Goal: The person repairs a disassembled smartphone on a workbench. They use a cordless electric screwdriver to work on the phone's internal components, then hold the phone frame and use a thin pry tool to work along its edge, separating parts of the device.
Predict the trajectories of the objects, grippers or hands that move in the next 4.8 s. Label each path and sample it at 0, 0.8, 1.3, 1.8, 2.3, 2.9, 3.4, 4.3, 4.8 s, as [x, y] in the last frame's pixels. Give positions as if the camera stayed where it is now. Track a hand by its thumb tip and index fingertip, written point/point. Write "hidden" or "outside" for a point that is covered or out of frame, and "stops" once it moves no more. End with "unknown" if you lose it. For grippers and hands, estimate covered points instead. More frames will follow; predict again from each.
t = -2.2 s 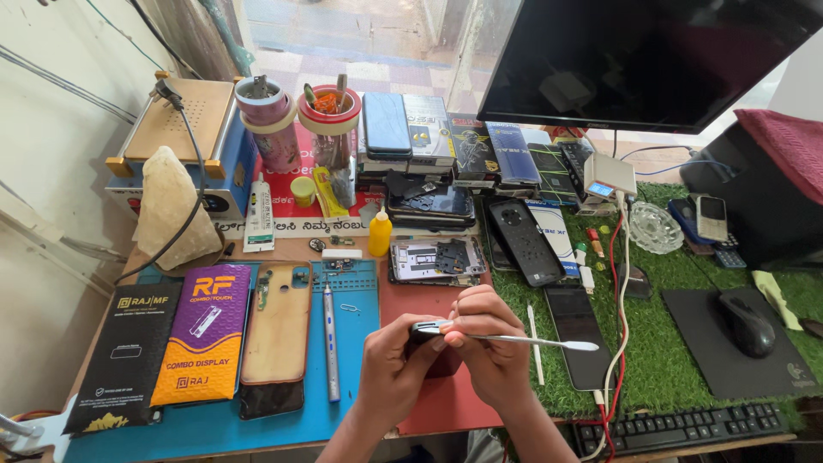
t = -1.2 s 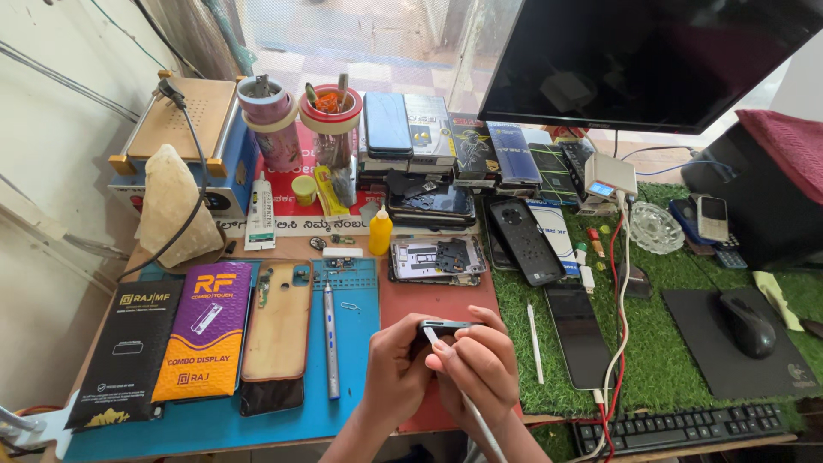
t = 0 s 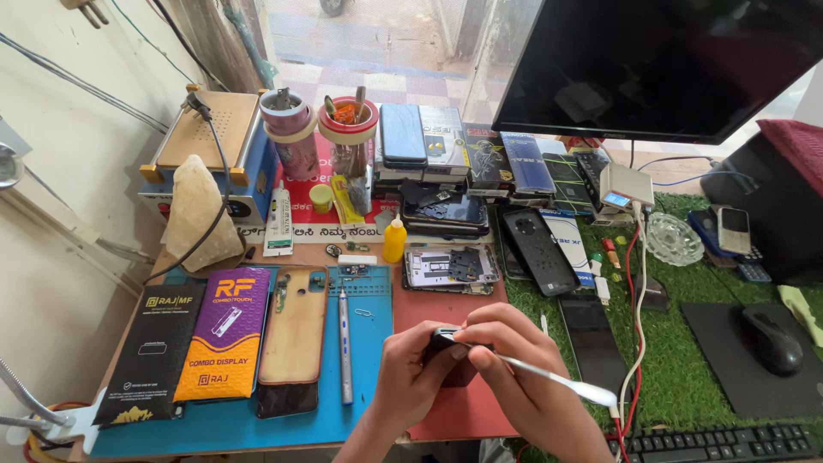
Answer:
dark smartphone frame: [449, 350] [458, 355] [467, 354] stops
thin metal pry tool: [527, 368] [540, 325] [567, 354] [587, 367] [589, 366] [566, 389] [558, 411] [572, 406] [607, 408]
left hand: [460, 344]/[460, 337] [465, 358]/[465, 342] [469, 352]/[472, 337] [464, 351]/[464, 335] [467, 356]/[470, 339] [469, 354]/[470, 334] [472, 361]/[474, 339] [473, 363]/[471, 343] [462, 355]/[460, 337]
right hand: [470, 352]/[465, 340] [478, 337]/[474, 344] [528, 332]/[504, 348] [537, 354]/[524, 350] [547, 350]/[519, 346] [519, 366]/[506, 349] [523, 376]/[520, 360] [523, 365]/[519, 353] [572, 374]/[550, 357]

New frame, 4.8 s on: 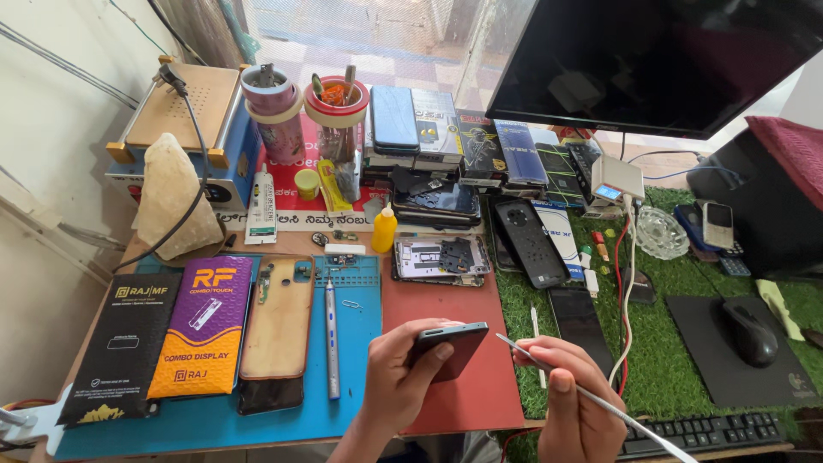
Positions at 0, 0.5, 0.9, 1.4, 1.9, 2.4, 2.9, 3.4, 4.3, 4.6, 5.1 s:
dark smartphone frame: [453, 346] [454, 349] [455, 349] [458, 349] [457, 349] [464, 360] [461, 357] [463, 356] [459, 359] stops
thin metal pry tool: [593, 399] [589, 375] [593, 377] [594, 384] [592, 385] [585, 393] [589, 412] [550, 419] [594, 349] [598, 363] [590, 376]
left hand: [449, 345]/[447, 328] [452, 351]/[451, 331] [456, 353]/[455, 333] [458, 352]/[458, 336] [461, 358]/[460, 335] [485, 371]/[487, 347] [482, 367]/[483, 343] [481, 362]/[481, 339] [478, 368]/[479, 347] stops
right hand: [559, 366]/[538, 348] [557, 354]/[533, 341] [557, 355]/[532, 345] [553, 359]/[532, 349] [551, 358]/[528, 348] [550, 358]/[539, 349] [549, 381]/[529, 365] [523, 382]/[519, 369] [542, 341]/[521, 349] [575, 349]/[541, 343] [566, 363]/[534, 351]

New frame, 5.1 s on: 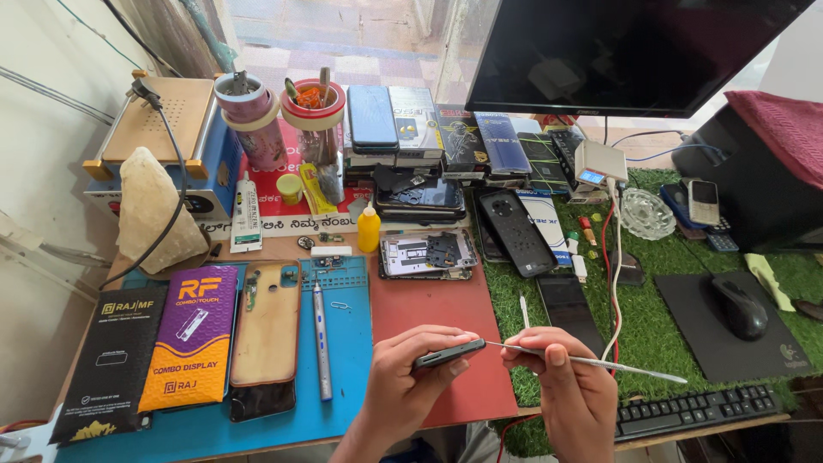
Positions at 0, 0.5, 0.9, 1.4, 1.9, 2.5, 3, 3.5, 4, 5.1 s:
dark smartphone frame: [449, 355] [448, 353] [447, 353] [443, 353] [445, 351] [447, 357] [431, 354] [434, 349] [420, 350] [442, 363]
thin metal pry tool: [585, 361] [584, 363] [581, 385] [581, 404] [534, 423] [582, 378] [570, 370] [550, 376] [513, 411] [537, 377]
left hand: [467, 361]/[466, 340] [468, 359]/[467, 340] [466, 360]/[466, 341] [458, 362]/[464, 343] [461, 360]/[462, 340] [464, 372]/[468, 343] [445, 359]/[445, 338] [425, 351]/[427, 333] [412, 355]/[413, 330] [415, 339]/[415, 335]
right hand: [561, 349]/[528, 341] [560, 351]/[528, 342] [551, 366]/[529, 350] [540, 376]/[519, 359] [513, 386]/[505, 365] [549, 366]/[517, 351] [554, 361]/[519, 352] [522, 363]/[493, 350] [483, 388]/[469, 365] [520, 354]/[493, 343]

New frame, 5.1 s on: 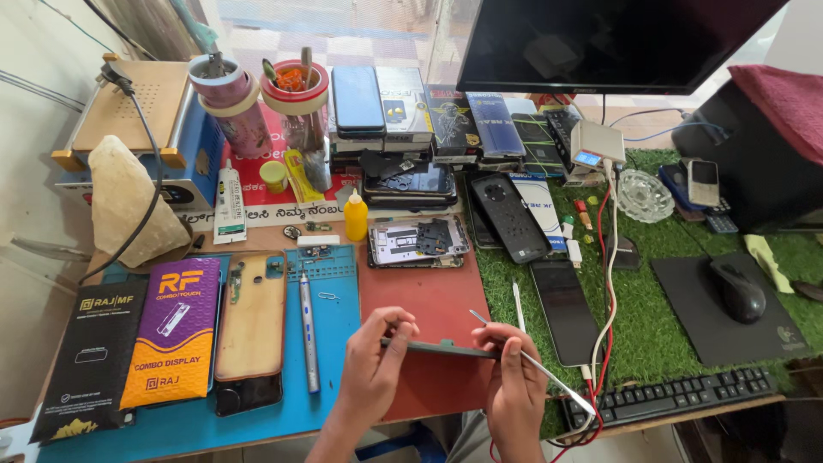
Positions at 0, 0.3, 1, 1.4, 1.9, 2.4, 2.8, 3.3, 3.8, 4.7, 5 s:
thin metal pry tool: [534, 363] [566, 371] [529, 390] [533, 385] [541, 385] [552, 394] [507, 404] [532, 415] [592, 385] [575, 402] [570, 415]
right hand: [516, 339]/[489, 329] [543, 343]/[523, 326] [495, 365]/[490, 352] [500, 362]/[491, 349] [505, 362]/[500, 352] [513, 370]/[502, 358] [492, 376]/[483, 356] [505, 397]/[497, 370] [591, 378]/[556, 362] [530, 382]/[529, 370] [523, 386]/[527, 374]

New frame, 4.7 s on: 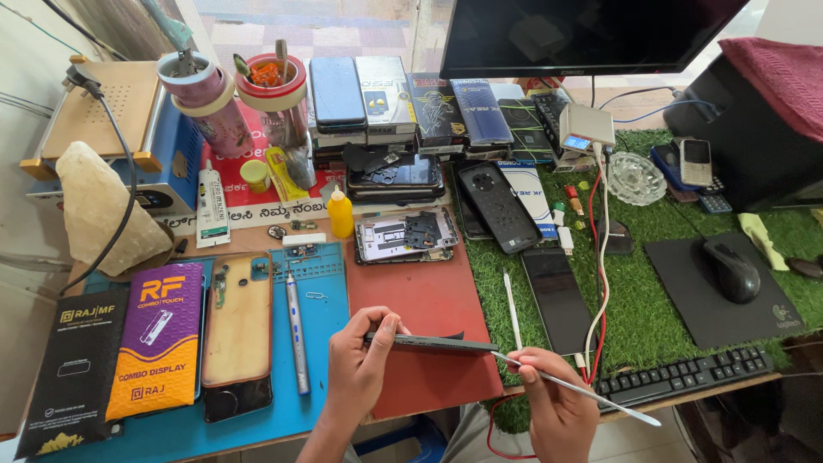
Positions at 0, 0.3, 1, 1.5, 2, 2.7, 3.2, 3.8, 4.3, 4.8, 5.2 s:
thin metal pry tool: [574, 388] [568, 403] [578, 388] [573, 386] [527, 406] [564, 341] [504, 372] [505, 376] [505, 383] [509, 382] [512, 380]
left hand: [392, 320]/[397, 322] [392, 320]/[398, 323] [392, 321]/[398, 323] [393, 320]/[399, 325] [391, 317]/[396, 320] [391, 317]/[399, 322] [373, 319]/[380, 318] [380, 317]/[389, 316] [384, 314]/[391, 314] [387, 318]/[394, 318] [387, 320]/[394, 321]
right hand: [527, 371]/[526, 359] [521, 375]/[524, 363] [528, 369]/[527, 358] [521, 366]/[522, 353] [498, 359]/[505, 352] [519, 341]/[512, 335] [495, 350]/[492, 337] [502, 352]/[489, 338] [501, 356]/[502, 352] [504, 367]/[506, 360] [512, 371]/[509, 360]

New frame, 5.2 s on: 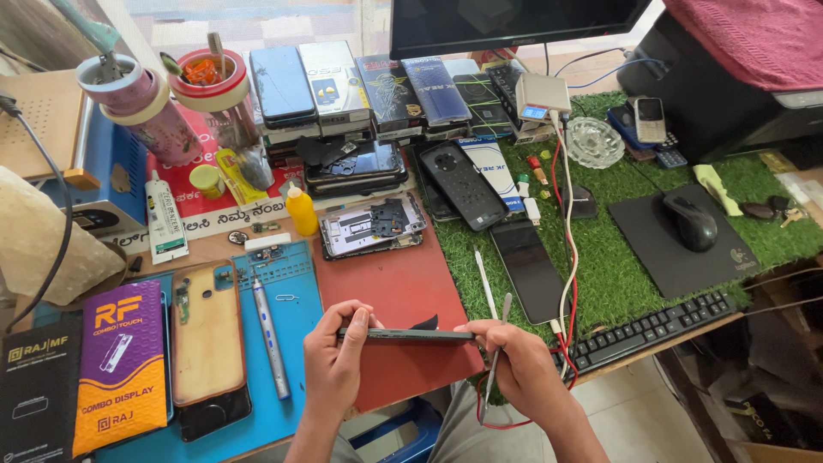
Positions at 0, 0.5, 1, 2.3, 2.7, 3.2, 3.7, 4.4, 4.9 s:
thin metal pry tool: [495, 356] [492, 358] [523, 358] [554, 387] [550, 390] [498, 406] [511, 338] [558, 370] [538, 382]
left hand: [362, 314]/[370, 314] [363, 318]/[371, 317] [368, 316]/[376, 315] [370, 316]/[379, 314] [368, 316]/[378, 301] [368, 317]/[380, 301] [370, 315]/[379, 297] [366, 314]/[375, 295] [364, 315]/[377, 307]
right hand: [495, 346]/[490, 336] [487, 343]/[491, 340] [508, 334]/[504, 327] [511, 361]/[507, 356] [510, 361]/[509, 364] [478, 365]/[489, 362] [484, 335]/[481, 337] [525, 356]/[515, 348] [508, 367]/[503, 353]

